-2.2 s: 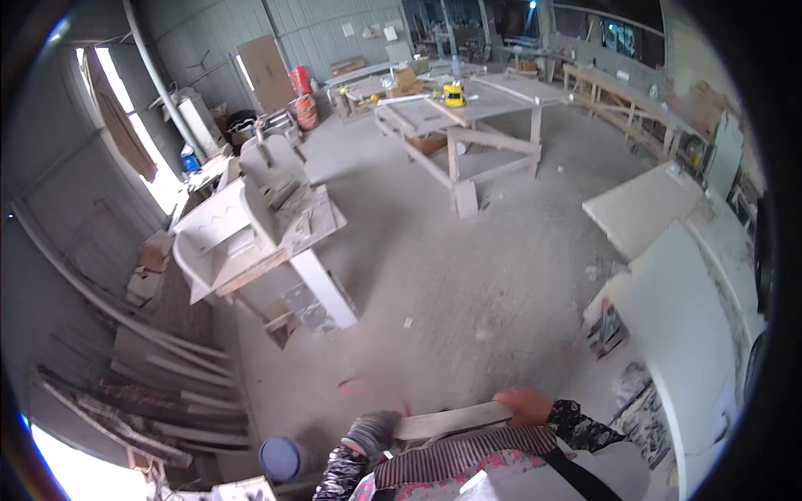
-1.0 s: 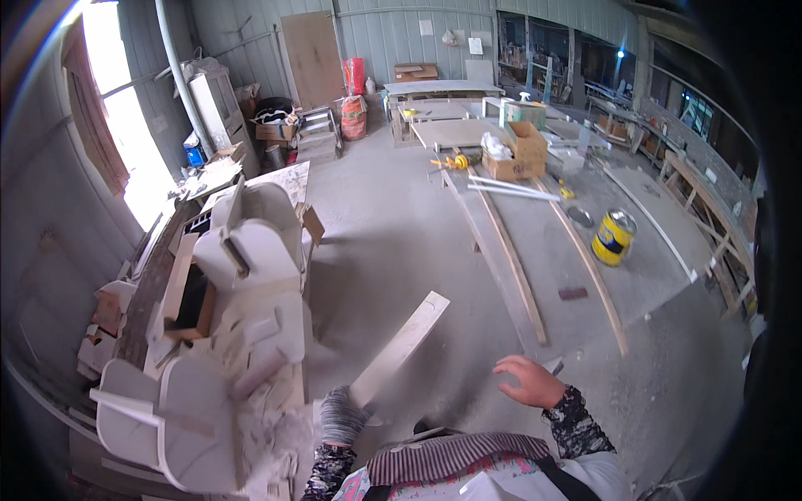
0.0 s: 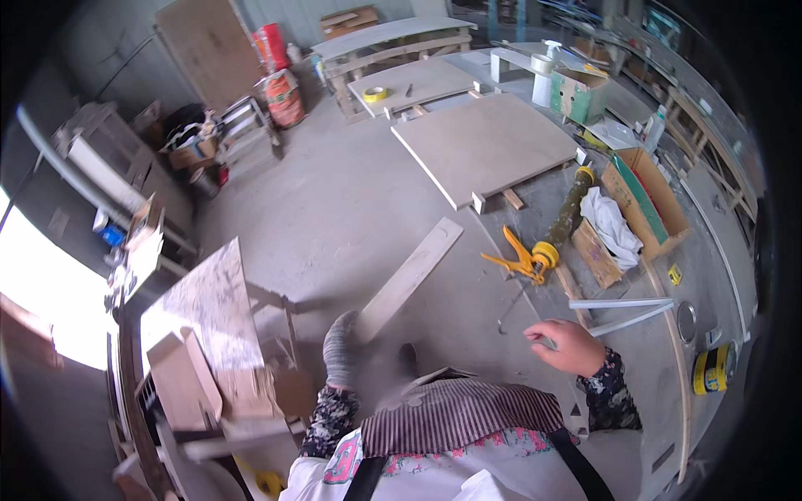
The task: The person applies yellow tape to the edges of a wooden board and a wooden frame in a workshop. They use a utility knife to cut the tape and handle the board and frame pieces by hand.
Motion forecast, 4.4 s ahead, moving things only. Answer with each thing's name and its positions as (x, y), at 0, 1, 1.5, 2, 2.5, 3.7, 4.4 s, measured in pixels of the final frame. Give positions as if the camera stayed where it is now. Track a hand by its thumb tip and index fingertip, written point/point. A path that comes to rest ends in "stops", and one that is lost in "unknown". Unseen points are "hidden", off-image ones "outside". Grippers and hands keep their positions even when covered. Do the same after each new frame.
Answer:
long pale narrow plank: (407, 281) (455, 158) (457, 154) (459, 145) stops
left hand: (384, 341)/(355, 315) (432, 193)/(415, 176) (407, 182)/(411, 193) (412, 169)/(415, 181) (399, 168)/(399, 184) (370, 219)/(372, 219) (348, 209)/(345, 210)
right hand: (537, 349)/(531, 333) (483, 222)/(482, 210) (434, 236)/(439, 231) (414, 253)/(423, 245) (414, 253)/(422, 249) (400, 244)/(409, 240) (386, 230)/(387, 232)

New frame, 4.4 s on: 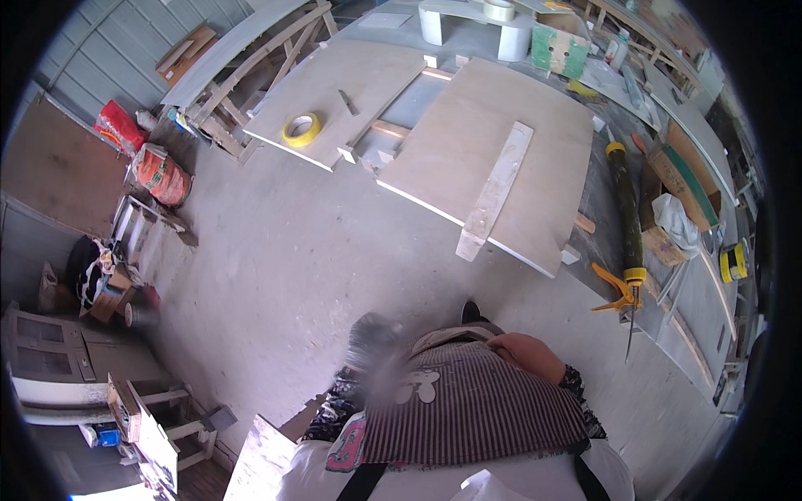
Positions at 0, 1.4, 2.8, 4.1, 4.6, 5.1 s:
yellow tape roll: (301, 129) (301, 129) (399, 198) (383, 168) (400, 145) (415, 141)
left hand: (399, 328)/(389, 326) (316, 155)/(305, 142) (412, 230)/(421, 229) (435, 185)/(434, 182) (445, 200)/(437, 190) (432, 221)/(418, 203)
right hand: (499, 350)/(492, 345) (418, 218)/(411, 211) (428, 205)/(421, 195) (409, 187)/(417, 159) (420, 164)/(431, 139) (432, 158)/(442, 136)

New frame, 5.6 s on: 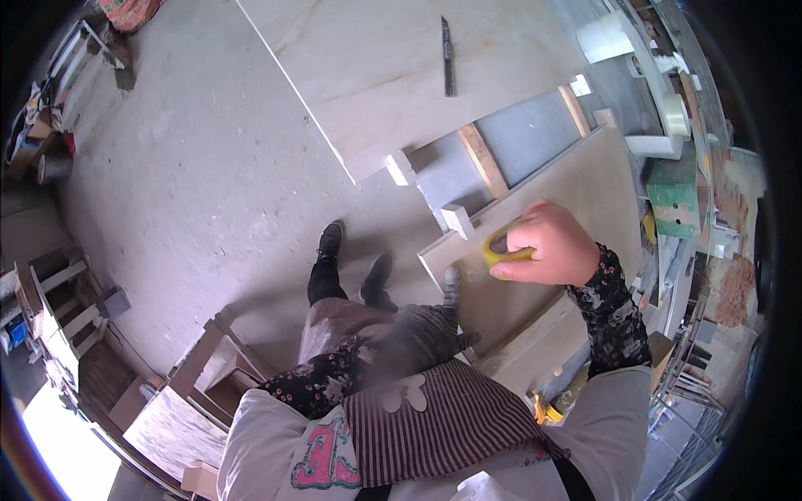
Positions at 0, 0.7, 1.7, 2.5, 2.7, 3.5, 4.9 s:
left hand: (460, 338)/(444, 292) (357, 227)/(362, 200) (342, 144)/(332, 135) (492, 63)/(485, 44) (508, 104)/(492, 96) (539, 90)/(543, 69) (566, 113)/(562, 106)
right hand: (500, 268)/(529, 253) (536, 402)/(540, 397) (491, 398)/(500, 392) (546, 331)/(546, 328) (569, 311)/(567, 309) (609, 267)/(606, 276) (610, 285)/(600, 297)

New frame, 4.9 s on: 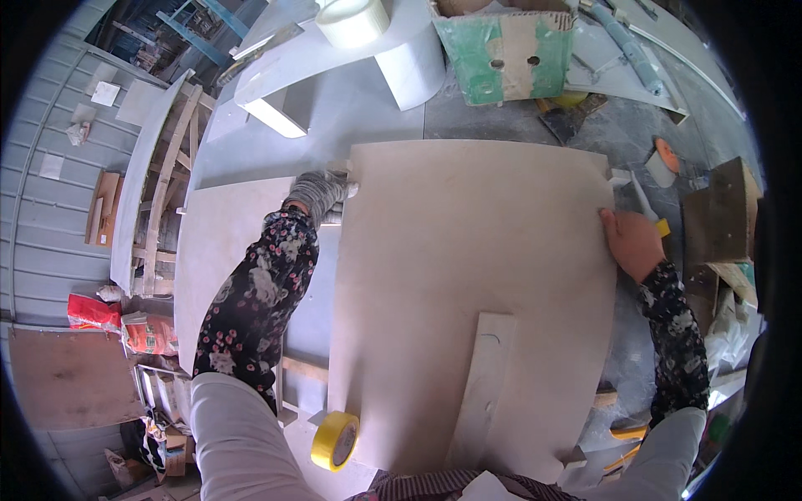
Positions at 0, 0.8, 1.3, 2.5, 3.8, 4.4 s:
left hand: (356, 186)/(353, 181) (358, 250)/(353, 250) (342, 300)/(348, 300) (326, 405)/(321, 404) (314, 416)/(317, 413) (311, 407)/(312, 402)
right hand: (604, 214)/(615, 232) (601, 311)/(613, 319) (597, 370)/(601, 378) (551, 455)/(559, 456) (548, 467)/(553, 459) (546, 462)/(552, 452)

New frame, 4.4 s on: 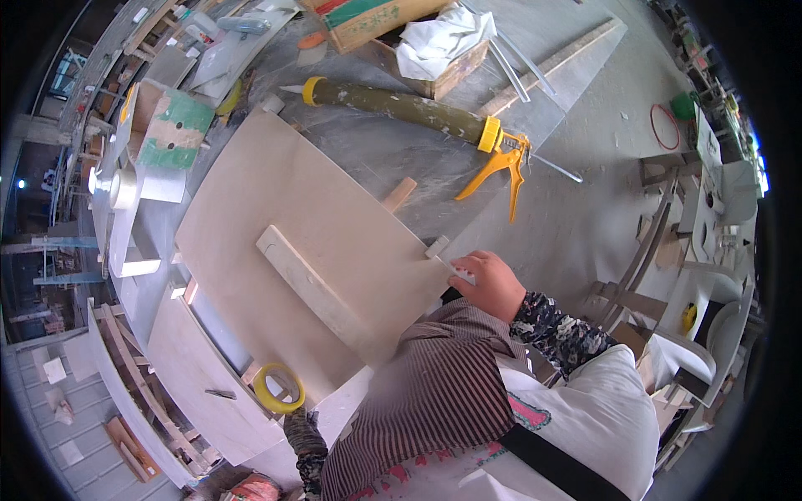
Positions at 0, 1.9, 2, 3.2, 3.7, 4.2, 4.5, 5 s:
left hand: (302, 406)/(304, 404) (285, 406)/(274, 401) (287, 404)/(275, 399) (333, 453)/(332, 443) (338, 433)/(335, 428) (386, 416)/(376, 416) (361, 429)/(376, 429) (243, 400)/(239, 398)
right hand: (456, 280)/(456, 270) (472, 257)/(452, 235) (472, 256)/(451, 234) (291, 120)/(284, 106) (276, 143)/(269, 136) (339, 394)/(336, 391) (317, 354)/(312, 345) (356, 336)/(347, 327)

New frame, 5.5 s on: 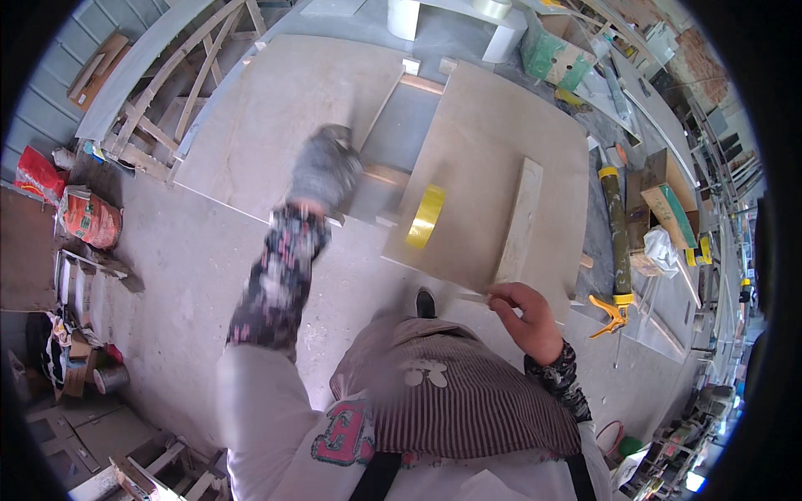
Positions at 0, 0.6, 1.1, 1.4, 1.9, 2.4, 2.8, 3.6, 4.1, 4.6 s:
yellow tape roll: (425, 217) (426, 217) (432, 193) (431, 193) (429, 188) (417, 168) (413, 265) (581, 351) (591, 346) (571, 310)
utility knife: (381, 196) (472, 286) (443, 260) (438, 252) (459, 234) (469, 242) stops
left hand: (361, 161)/(352, 152) (409, 251)/(411, 223) (419, 223)/(419, 201) (429, 226)/(428, 212) (427, 221)/(420, 218) (421, 202)/(419, 192) (403, 311)/(412, 288) (566, 364)/(562, 345) (565, 356)/(564, 352) (541, 313)/(541, 308)
right hand: (494, 306)/(492, 288) (476, 296)/(471, 288) (461, 284)/(453, 262) (453, 273)/(445, 252) (470, 261)/(464, 237) (415, 267)/(412, 239) (482, 250)/(481, 219) (589, 366)/(592, 347) (597, 363)/(606, 341) (570, 331)/(582, 310)

